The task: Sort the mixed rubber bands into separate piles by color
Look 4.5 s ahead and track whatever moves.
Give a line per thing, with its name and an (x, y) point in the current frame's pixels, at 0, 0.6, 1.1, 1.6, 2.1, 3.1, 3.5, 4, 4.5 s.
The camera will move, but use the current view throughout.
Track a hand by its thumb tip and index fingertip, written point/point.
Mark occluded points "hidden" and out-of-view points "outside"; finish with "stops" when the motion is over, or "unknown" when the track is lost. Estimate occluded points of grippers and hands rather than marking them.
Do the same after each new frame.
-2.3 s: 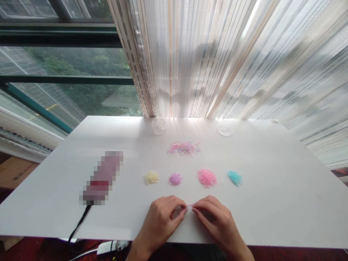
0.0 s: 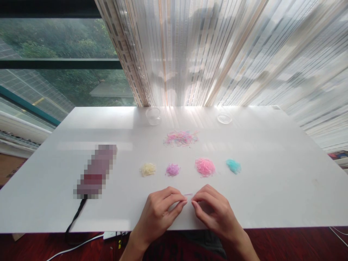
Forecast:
purple rubber band: (186, 201) (170, 171) (171, 168) hidden hidden hidden hidden hidden hidden
purple rubber band: (189, 194) (189, 194) (189, 194) (189, 194) (187, 194) (191, 193) (191, 192) (190, 193) (171, 169)
left hand: (183, 200)/(187, 203) (166, 173)/(168, 172) (169, 169)/(169, 169) (164, 172)/(166, 169) (179, 196)/(181, 194) (185, 196)/(189, 195) (185, 195)/(190, 194) (185, 195)/(189, 195) (168, 172)/(169, 171)
right hand: (194, 201)/(193, 205) (196, 199)/(192, 203) (196, 199)/(192, 203) (198, 197)/(193, 199) (193, 195)/(192, 197) (197, 195)/(194, 195) (197, 195)/(194, 192) (197, 194)/(195, 194) (199, 193)/(196, 195)

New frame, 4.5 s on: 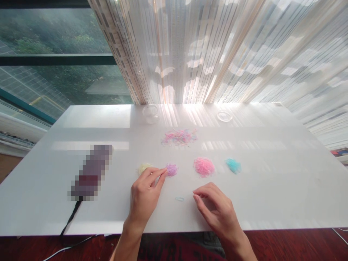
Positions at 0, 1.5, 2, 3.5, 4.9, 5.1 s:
teal rubber band: (179, 199) (179, 199) (182, 198) (187, 196) stops
left hand: (165, 173)/(167, 171) (164, 181)/(167, 174) (176, 196)/(179, 199) (180, 199)/(184, 200) (182, 201)/(185, 203) (182, 201)/(184, 203)
right hand: (197, 195)/(194, 197) (196, 195)/(193, 197) (196, 195)/(192, 197) (193, 198)/(189, 198) (190, 201)/(187, 201) (190, 201)/(187, 201)

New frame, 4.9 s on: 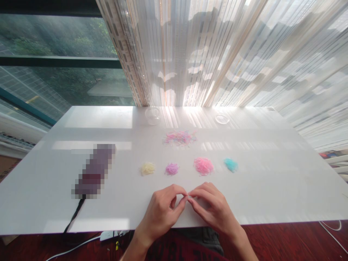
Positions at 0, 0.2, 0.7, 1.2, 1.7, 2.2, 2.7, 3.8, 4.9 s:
teal rubber band: (188, 195) (188, 195) (188, 193) (193, 191) (237, 164) hidden hidden hidden hidden
small clump of mixed rubber bands: hidden hidden hidden hidden hidden hidden hidden (182, 134) (185, 179)
left hand: (184, 197)/(187, 199) (184, 197)/(186, 199) (181, 195)/(184, 192) (182, 195)/(184, 189) (182, 195)/(186, 194) (183, 195)/(186, 196) (176, 159)/(179, 157) (180, 131)/(180, 132) (183, 177)/(183, 175)
right hand: (191, 198)/(188, 197) (191, 197)/(188, 197) (192, 195)/(189, 198) (199, 192)/(196, 195) (240, 164)/(237, 165) (243, 169)/(237, 167) (198, 143)/(195, 147) (205, 144)/(200, 145) (198, 153)/(193, 155)

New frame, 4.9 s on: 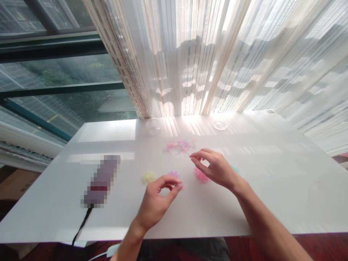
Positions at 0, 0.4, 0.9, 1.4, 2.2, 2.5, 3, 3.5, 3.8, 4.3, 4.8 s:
small clump of mixed rubber bands: (182, 186) (186, 199) (177, 200) (178, 201) stops
purple rubber band: hidden hidden hidden hidden hidden hidden hidden hidden (176, 199) (174, 199) (168, 172)
left hand: (180, 185)/(181, 183) (182, 202)/(185, 201) (173, 204)/(177, 203) (176, 205)/(179, 194) (178, 207)/(179, 199) (176, 200)/(179, 196) (174, 202)/(178, 203) (173, 202)/(176, 203) (173, 202)/(176, 203) (171, 200)/(173, 202) (164, 173)/(167, 174)
right hand: (194, 161)/(190, 162) (191, 200)/(186, 195) (182, 205)/(178, 199) (187, 203)/(182, 203) (187, 200)/(183, 202) (187, 201)/(183, 202) (187, 201)/(183, 202) (188, 201)/(184, 202) (189, 202)/(185, 202) (191, 201)/(186, 202) (192, 201)/(187, 202)

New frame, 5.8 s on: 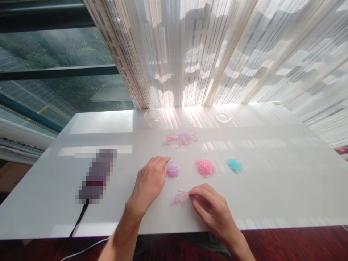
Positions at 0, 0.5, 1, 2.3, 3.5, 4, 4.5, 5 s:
left hand: (160, 166)/(170, 160) (161, 166)/(171, 163) (182, 199)/(185, 191) (181, 196)/(184, 197) (182, 197)/(186, 199) (181, 197)/(184, 199) (181, 196)/(183, 199) (183, 199)/(186, 198)

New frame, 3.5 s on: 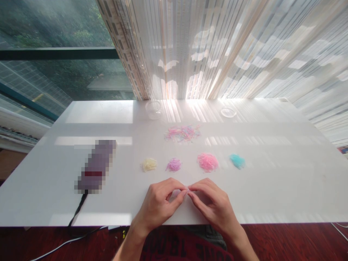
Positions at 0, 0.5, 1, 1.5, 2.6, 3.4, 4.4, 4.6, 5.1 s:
purple rubber band: hidden hidden hidden hidden (187, 189) (185, 189) (170, 161) (170, 161) hidden
left hand: (184, 191)/(188, 192) (183, 190)/(186, 192) (183, 189)/(185, 193) (185, 192)/(187, 192) (183, 191)/(185, 193) (182, 189)/(184, 192) (166, 163)/(168, 162) (165, 163)/(168, 162) (173, 171)/(171, 159)

